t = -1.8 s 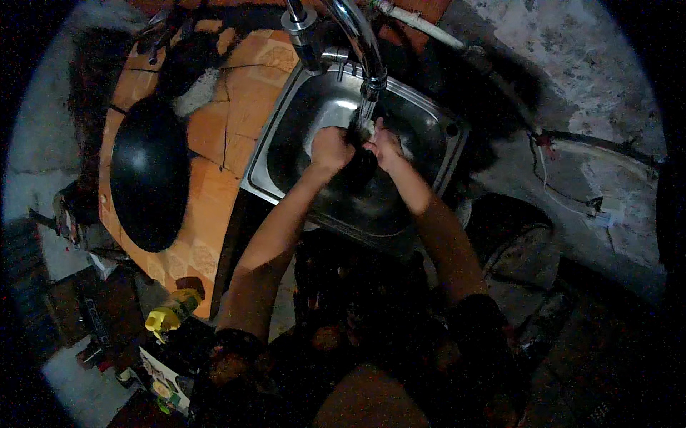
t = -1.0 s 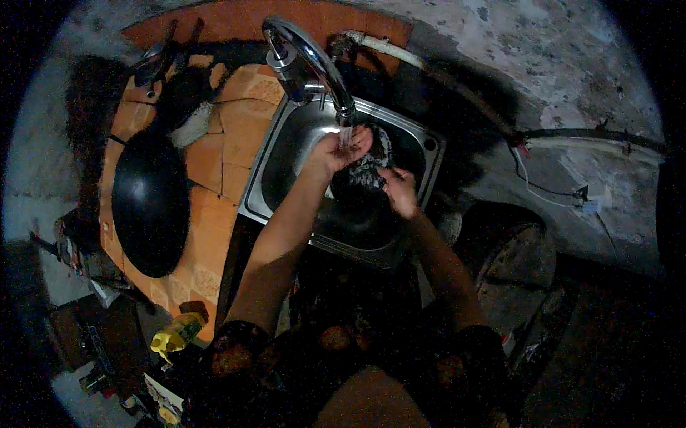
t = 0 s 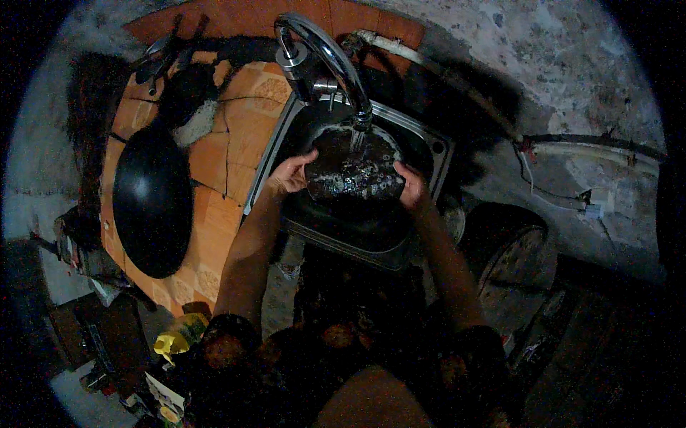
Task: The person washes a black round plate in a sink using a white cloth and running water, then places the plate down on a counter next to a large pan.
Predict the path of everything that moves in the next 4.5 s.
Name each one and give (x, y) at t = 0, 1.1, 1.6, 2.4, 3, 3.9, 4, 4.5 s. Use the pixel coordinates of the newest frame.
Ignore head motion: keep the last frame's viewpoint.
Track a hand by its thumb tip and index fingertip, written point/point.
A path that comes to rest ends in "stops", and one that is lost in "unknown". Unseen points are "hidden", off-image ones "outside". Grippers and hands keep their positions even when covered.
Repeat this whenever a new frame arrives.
black round plate: (354, 164) (346, 170) (359, 168) (346, 181) (353, 184) (349, 176) (353, 164) (346, 181)
white cloth: hidden (333, 159) (334, 146) (316, 143) (325, 148) (334, 135) (307, 173) (341, 141)
left hand: (317, 154)/(326, 160) (340, 176)/(338, 169) (348, 178)/(346, 167) (341, 189)/(336, 179) (345, 188)/(339, 177) (339, 183)/(336, 181) (335, 183)/(332, 182) (334, 187)/(331, 183)
right hand: (394, 179)/(393, 162) (341, 162)/(336, 149) (334, 158)/(329, 154) (337, 158)/(329, 152) (334, 157)/(330, 152) (335, 145)/(334, 141) (321, 163)/(318, 158) (343, 151)/(344, 138)

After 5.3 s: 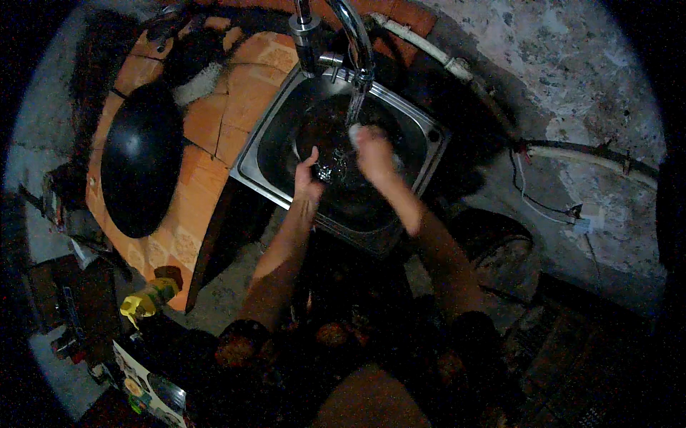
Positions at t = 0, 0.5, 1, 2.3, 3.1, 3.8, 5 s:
black round plate: (341, 144) (339, 136) (327, 129) (354, 150) (337, 136) (328, 137) (349, 156)
white cloth: (356, 133) (328, 161) (339, 143) (359, 115) (339, 149) (365, 138) (367, 111)
left hand: (314, 147)/(325, 147) (310, 147)/(326, 146) (315, 147)/(319, 143) (337, 159)/(332, 150) (317, 145)/(321, 141) (305, 146)/(317, 142) (335, 167)/(329, 155)
right hand: (363, 143)/(361, 136) (343, 166)/(340, 160) (354, 146)/(353, 140) (372, 110)/(365, 101) (353, 139)/(355, 135) (375, 142)/(376, 129) (369, 117)/(366, 111)

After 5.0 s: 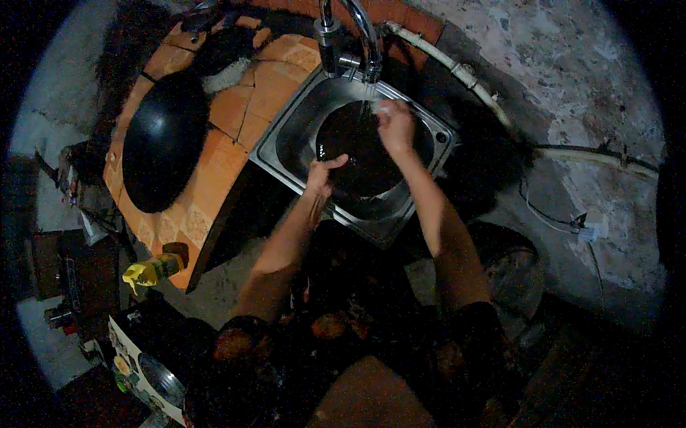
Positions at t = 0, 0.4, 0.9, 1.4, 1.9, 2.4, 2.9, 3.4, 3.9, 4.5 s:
black round plate: (360, 150) (360, 153) (357, 149) (346, 145) (346, 141) (353, 152) (356, 148) (350, 141) (353, 143) (353, 137)
white cloth: (379, 109) (356, 113) (377, 119) (362, 136) (370, 115) (323, 119) (338, 124) (348, 128) (351, 137) (345, 142)
left hand: (346, 158)/(342, 149) (347, 156)/(343, 149) (337, 152)/(338, 148) (328, 151)/(335, 147) (326, 144)/(327, 141) (341, 152)/(335, 146) (334, 138)/(331, 139) (323, 132)/(323, 137) (329, 128)/(333, 136) (323, 130)/(323, 135)
right hand: (380, 115)/(379, 109) (354, 120)/(353, 114) (381, 124)/(379, 117) (369, 142)/(368, 133) (378, 120)/(375, 113) (335, 120)/(331, 116) (347, 126)/(344, 121) (358, 128)/(354, 126) (360, 137)/(356, 134) (353, 149)/(350, 145)

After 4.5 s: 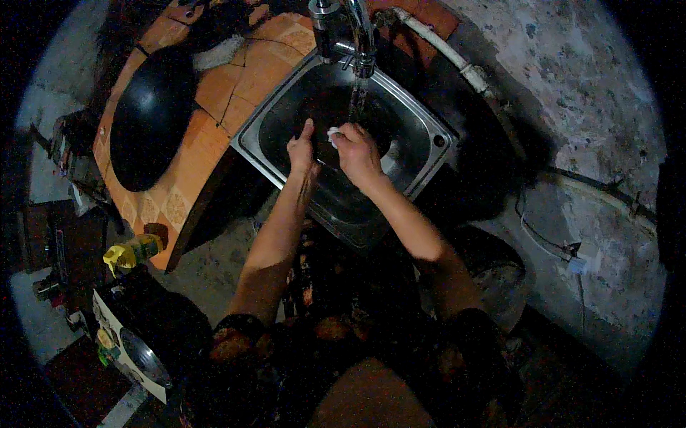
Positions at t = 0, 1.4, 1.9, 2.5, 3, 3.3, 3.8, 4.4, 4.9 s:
black round plate: (345, 131) (340, 139) (350, 145) (354, 142) (345, 143) (350, 141) (362, 146) (355, 137) (357, 142)
white cloth: (334, 136) (356, 136) (361, 110) (346, 86) (339, 80) (344, 84) (346, 109) (339, 113) (361, 98)
left hand: (313, 120)/(313, 124) (313, 128)/(320, 131) (326, 129)/(323, 135) (343, 129)/(338, 136) (325, 132)/(317, 143) (325, 129)/(313, 138) (351, 135)/(349, 131) (343, 134)/(342, 129) (341, 141)/(340, 137)
right hand: (342, 144)/(340, 140) (364, 135)/(359, 130) (365, 106)/(361, 101) (353, 71)/(356, 72) (358, 64)/(345, 63) (352, 76)/(348, 75) (356, 110)/(353, 100) (354, 114)/(346, 107) (356, 105)/(349, 92)

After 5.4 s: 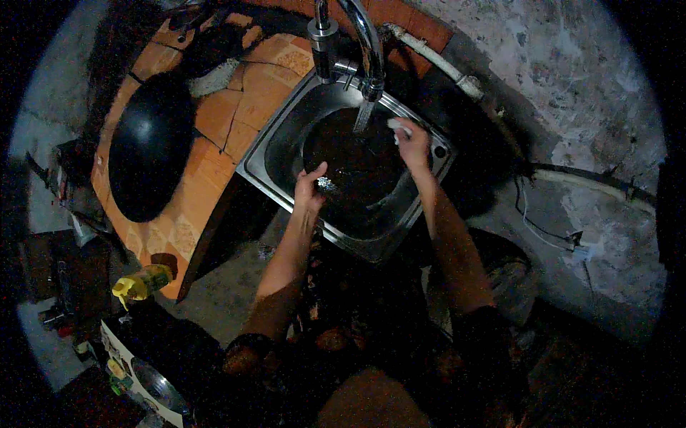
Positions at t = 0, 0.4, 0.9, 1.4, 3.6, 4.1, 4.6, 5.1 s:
black round plate: (353, 156) (373, 146) (378, 151) (355, 153) (356, 157) (370, 144) (379, 133) (349, 142)
white cloth: (397, 128) (429, 138) (430, 132) (388, 116) (341, 124) (288, 167) (404, 123) (325, 135)
left hand: (325, 164)/(324, 156) (329, 135)/(343, 137) (353, 131)/(347, 126) (343, 142)/(345, 131) (381, 150)/(377, 142) (347, 150)/(349, 140) (364, 141)/(364, 133) (333, 157)/(335, 147)
right hand: (394, 128)/(394, 121) (416, 143)/(417, 135) (419, 140)/(420, 129) (379, 124)/(377, 114) (338, 127)/(339, 123) (291, 184)/(291, 175) (394, 110)/(394, 103) (339, 131)/(336, 125)

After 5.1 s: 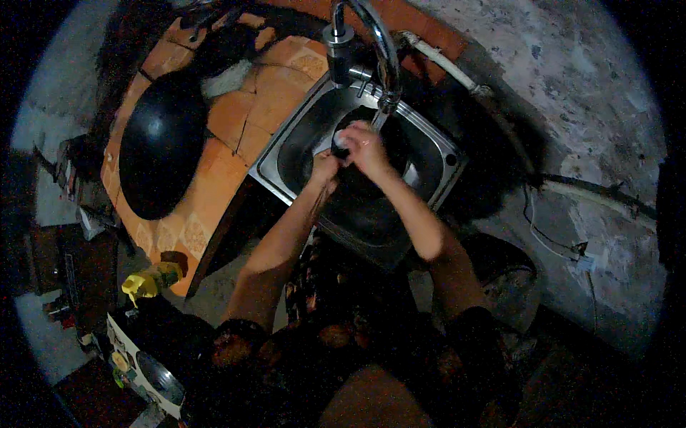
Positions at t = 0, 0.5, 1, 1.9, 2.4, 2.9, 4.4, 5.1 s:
white cloth: (341, 139) (370, 123) (376, 148) (399, 142) (385, 157) (394, 129) (418, 160) (398, 174)
left hand: (348, 161)/(350, 151) (345, 159)/(343, 149) (339, 151)/(347, 151) (326, 149)/(347, 150) (321, 149)/(340, 151) (318, 147)/(329, 155) (330, 133)/(349, 130) (327, 135)/(350, 129)
right hand: (355, 136)/(352, 131) (376, 127)/(375, 121) (378, 156)/(373, 145) (412, 143)/(416, 135) (391, 164)/(395, 154) (403, 130)/(405, 124) (417, 173)/(422, 168) (404, 183)/(404, 178)

